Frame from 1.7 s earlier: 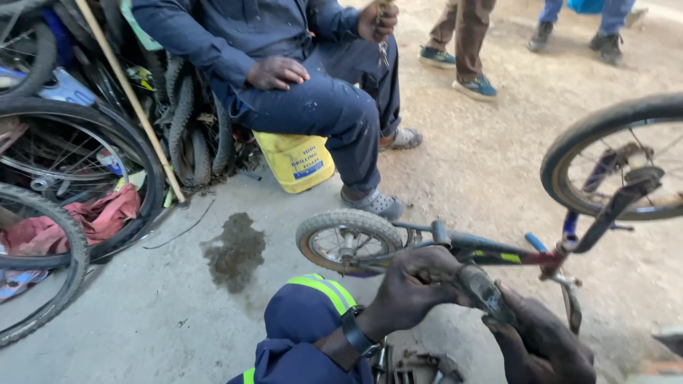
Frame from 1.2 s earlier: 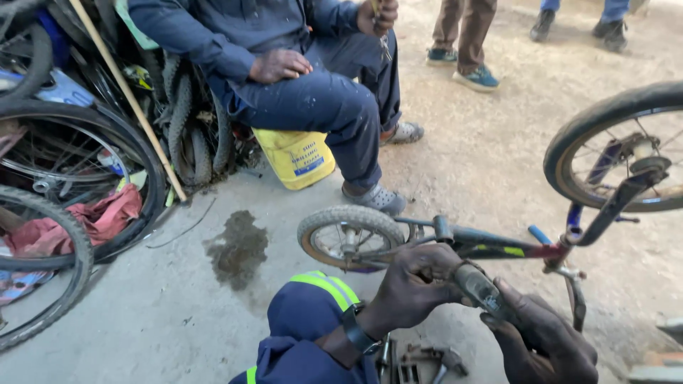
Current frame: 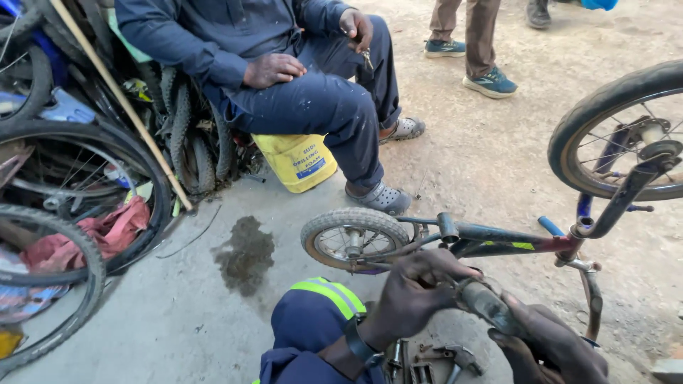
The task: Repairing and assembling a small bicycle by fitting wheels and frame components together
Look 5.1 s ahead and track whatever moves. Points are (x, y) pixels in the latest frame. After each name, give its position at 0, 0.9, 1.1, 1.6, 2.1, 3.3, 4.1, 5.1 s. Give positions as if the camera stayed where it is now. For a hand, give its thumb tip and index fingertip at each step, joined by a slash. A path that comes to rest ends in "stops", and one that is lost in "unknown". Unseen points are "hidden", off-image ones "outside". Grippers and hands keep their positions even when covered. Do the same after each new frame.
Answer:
dark Safari scrubbing brush: (499, 315) (503, 302) (496, 308) (495, 316) (487, 314) (533, 345) (524, 345) (487, 312)
round metal bearing cup: (463, 293) (426, 254) (429, 258) (439, 268) (437, 284) (447, 314) (449, 315) (451, 297)
left hand: (462, 294)/(469, 275) (418, 263)/(420, 234) (418, 266)/(425, 236) (432, 282)/(443, 239) (447, 298)/(449, 271) (446, 325)/(447, 297) (447, 325)/(449, 295) (445, 307)/(446, 280)
right hand: (494, 335)/(516, 308) (498, 326)/(519, 294) (491, 329)/(510, 296) (489, 337)/(512, 302) (488, 335)/(501, 304) (532, 364)/(550, 333) (523, 366)/(542, 333) (486, 339)/(501, 297)

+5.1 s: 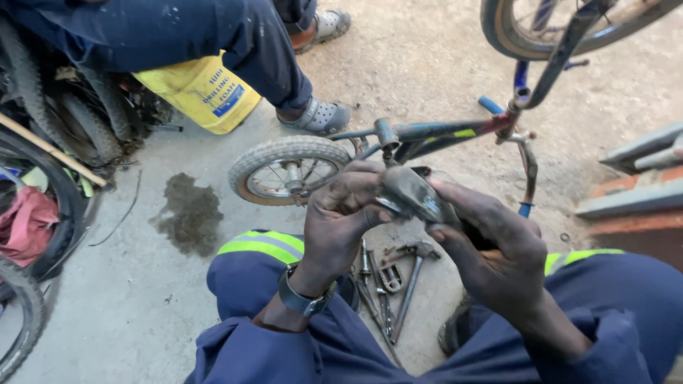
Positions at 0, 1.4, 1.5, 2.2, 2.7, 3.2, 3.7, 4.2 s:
dark Safari scrubbing brush: (430, 206) (471, 184) (463, 195) (440, 188) stops
round metal bearing cup: (390, 202) (370, 169) (374, 175) (383, 179) (383, 179) (385, 180) (387, 176) (391, 181)
left hand: (386, 214)/(381, 184) (370, 188)/(360, 136) (374, 193)/(369, 146) (386, 186)/(381, 164) (383, 188)/(385, 158) (394, 191)/(392, 160) (396, 186)/(395, 157) (398, 192)/(373, 109)
right hand: (433, 234)/(442, 187) (469, 212)/(482, 168) (460, 218)/(474, 175) (444, 204)/(441, 172) (453, 217)/(449, 180) stops

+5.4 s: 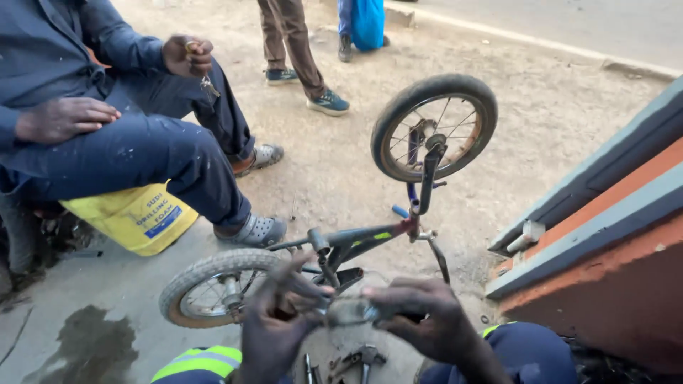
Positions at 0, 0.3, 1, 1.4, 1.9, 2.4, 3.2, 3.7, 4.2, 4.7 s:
dark Safari scrubbing brush: (367, 311) (367, 315) (363, 299) (360, 308) (360, 304) (392, 285) (364, 287) (362, 286) (345, 293) (349, 300)
round metal bearing cup: hidden hidden hidden hidden (316, 289) (315, 273) (332, 282) (332, 277) (307, 262) (296, 265)
left hand: (334, 316)/(310, 252) (337, 314)/(327, 270) (338, 305)/(339, 279) (325, 306)/(323, 278) (317, 298)/(319, 273) (302, 280)/(315, 249) (330, 291)/(326, 261) (328, 287)/(325, 259) (298, 270)/(307, 245) (288, 272)/(293, 244)
right hand: (376, 328)/(364, 297) (374, 326)/(367, 293) (368, 319)/(363, 286) (363, 328)/(360, 292) (364, 324)/(361, 288) (393, 307)/(401, 271) (365, 310)/(378, 273) (358, 303)/(380, 279) (348, 314)/(360, 289) (357, 324)/(362, 296)

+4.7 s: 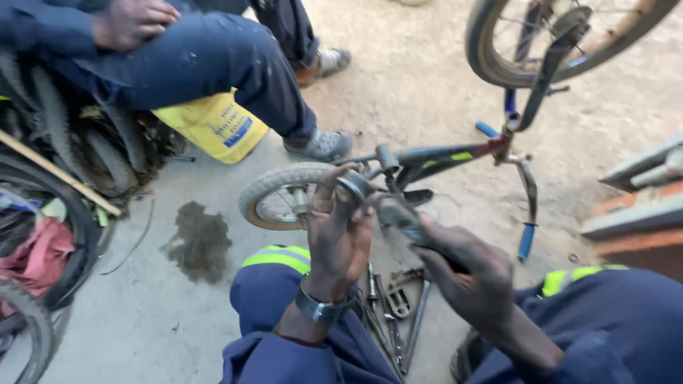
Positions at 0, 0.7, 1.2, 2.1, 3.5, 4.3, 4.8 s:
dark Safari scrubbing brush: (412, 229) (412, 204) (429, 210) (408, 218) (419, 213) (410, 221) (409, 216)
round metal bearing cup: (354, 188) (382, 203) (353, 183) (368, 187) (368, 175) (358, 173) (358, 173)
left hand: (345, 194)/(351, 165) (380, 212)/(376, 188) (333, 178)/(358, 166) (355, 183)/(373, 159) (356, 178)/(370, 154) (341, 174)/(363, 151) (338, 175)/(358, 153)
right hand: (420, 255)/(427, 226) (410, 230)/(435, 194) (441, 235)/(433, 200) (410, 237)/(419, 198) (420, 239)/(437, 210) (409, 249)/(426, 210) (410, 245)/(422, 206)

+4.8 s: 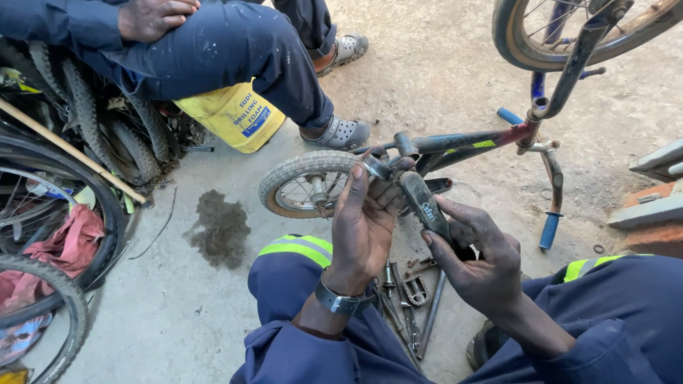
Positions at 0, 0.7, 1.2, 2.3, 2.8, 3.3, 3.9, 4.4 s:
dark Safari scrubbing brush: (428, 211) (434, 223) (436, 224) (441, 219) (446, 218) (432, 210) (417, 194) (437, 195)
round metal bearing cup: (376, 167) (378, 178) (379, 178) (375, 175) (366, 166) (386, 173) (384, 183) (394, 187)
left hand: (357, 170)/(375, 148) (384, 196)/(373, 145) (387, 196)/(376, 146) (381, 190)/(367, 143) (344, 170)/(387, 143) (363, 177)/(392, 169) (387, 191)/(382, 166) (380, 186)/(391, 173)
right hand: (429, 241)/(442, 201) (431, 253)/(450, 213) (432, 255)/(452, 214) (439, 247)/(458, 209) (443, 247)/(466, 209) (432, 238)/(446, 198) (419, 213)/(427, 178) (444, 212)/(452, 183)

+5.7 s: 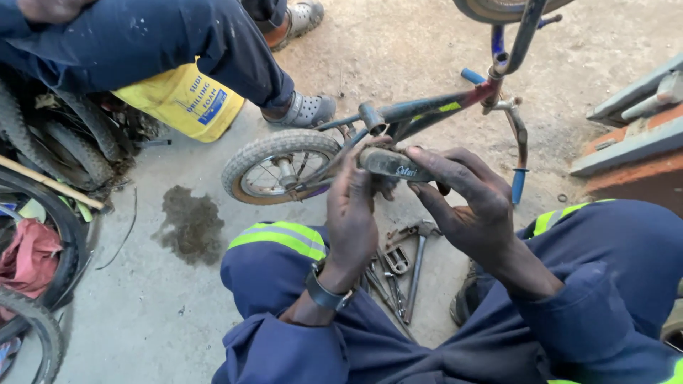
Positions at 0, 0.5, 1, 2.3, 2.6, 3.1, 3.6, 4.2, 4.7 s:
dark Safari scrubbing brush: (403, 169) (443, 152) (409, 171) (442, 177) (437, 180) (430, 174) (423, 183) (432, 172) (471, 168)
round metal bearing cup: hidden (362, 158) (358, 160) (396, 174) (389, 186) (387, 184) (380, 182) (371, 179) (355, 176)
left hand: (366, 165)/(387, 139) (336, 155)/(369, 126) (337, 154)/(363, 128) (409, 191)/(392, 127) (405, 197)/(401, 155) (400, 199)/(380, 145) (390, 184)/(365, 136) (396, 196)/(357, 133) (361, 187)/(354, 127)
right hand: (412, 190)/(415, 154) (449, 175)/(453, 139) (420, 191)/(419, 154) (408, 182)/(420, 170) (419, 196)/(421, 168) (430, 187)/(428, 141) (411, 201)/(415, 148) (429, 188)/(425, 136) (463, 182)/(460, 135)

